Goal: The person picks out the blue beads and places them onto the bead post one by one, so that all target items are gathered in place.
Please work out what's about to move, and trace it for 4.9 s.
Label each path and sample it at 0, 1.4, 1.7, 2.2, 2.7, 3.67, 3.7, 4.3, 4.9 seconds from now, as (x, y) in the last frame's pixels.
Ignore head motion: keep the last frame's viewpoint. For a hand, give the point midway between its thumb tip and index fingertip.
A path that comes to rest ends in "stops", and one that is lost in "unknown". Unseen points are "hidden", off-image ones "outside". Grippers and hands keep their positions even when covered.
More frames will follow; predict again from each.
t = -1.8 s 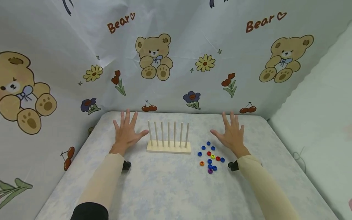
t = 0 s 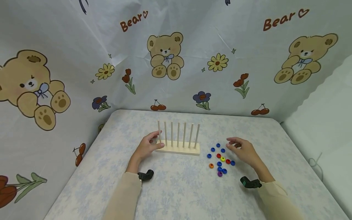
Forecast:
blue bead: (223, 150) (223, 150) (223, 150) (223, 150) (223, 150) (223, 150) (224, 149) (225, 139) (217, 127)
left hand: (165, 137) (166, 144) (167, 145) stops
right hand: (230, 143) (225, 150) (225, 151) (224, 151) (224, 152) (225, 151) (226, 150) (227, 140) (217, 128)

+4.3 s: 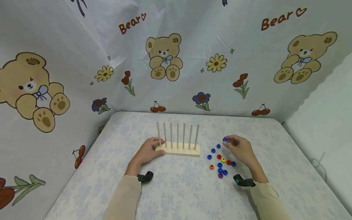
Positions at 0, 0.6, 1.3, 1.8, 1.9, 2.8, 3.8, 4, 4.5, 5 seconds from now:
blue bead: (225, 140) (216, 128) (212, 121) (209, 121) (207, 121) (201, 123) (198, 125) (198, 126) stops
right hand: (226, 141) (217, 128) (213, 121) (210, 121) (208, 121) (202, 123) (199, 126) (199, 126) (199, 128) (198, 129)

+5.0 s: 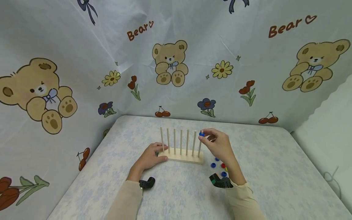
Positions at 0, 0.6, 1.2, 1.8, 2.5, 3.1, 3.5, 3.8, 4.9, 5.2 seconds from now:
blue bead: (202, 134) (198, 155) stops
right hand: (202, 135) (204, 134) (215, 129) (227, 131) (224, 145) (224, 151) (224, 154) stops

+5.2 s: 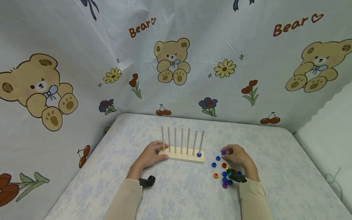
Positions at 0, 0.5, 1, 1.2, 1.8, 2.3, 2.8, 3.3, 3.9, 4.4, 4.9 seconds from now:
blue bead: (224, 153) (226, 146) (227, 138) (228, 136) (229, 130) (227, 125) (220, 126) (210, 127) (207, 129) stops
right hand: (225, 156) (226, 147) (227, 139) (229, 136) (230, 129) (227, 125) (219, 125) (210, 127) (207, 128) (205, 129) (204, 130)

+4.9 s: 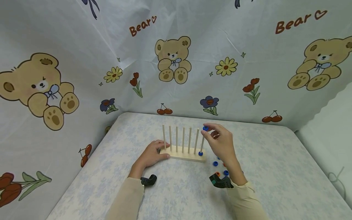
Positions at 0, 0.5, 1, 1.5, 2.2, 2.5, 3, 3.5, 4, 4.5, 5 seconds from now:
blue bead: (206, 128) (205, 129) (205, 130) (205, 131) (205, 131) (201, 152) stops
right hand: (205, 129) (205, 130) (205, 131) (204, 131) (205, 131) (207, 131) (215, 128) (224, 130) (233, 140) (235, 151) (240, 160)

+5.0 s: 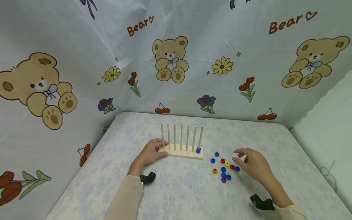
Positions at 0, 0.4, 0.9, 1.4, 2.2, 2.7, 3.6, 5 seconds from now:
blue bead: (238, 169) (238, 169) (238, 169) (237, 169) (237, 169) (237, 168) (235, 156) (219, 129)
right hand: (237, 156) (239, 164) (239, 169) (240, 171) (239, 172) (240, 171) (238, 159) (221, 131)

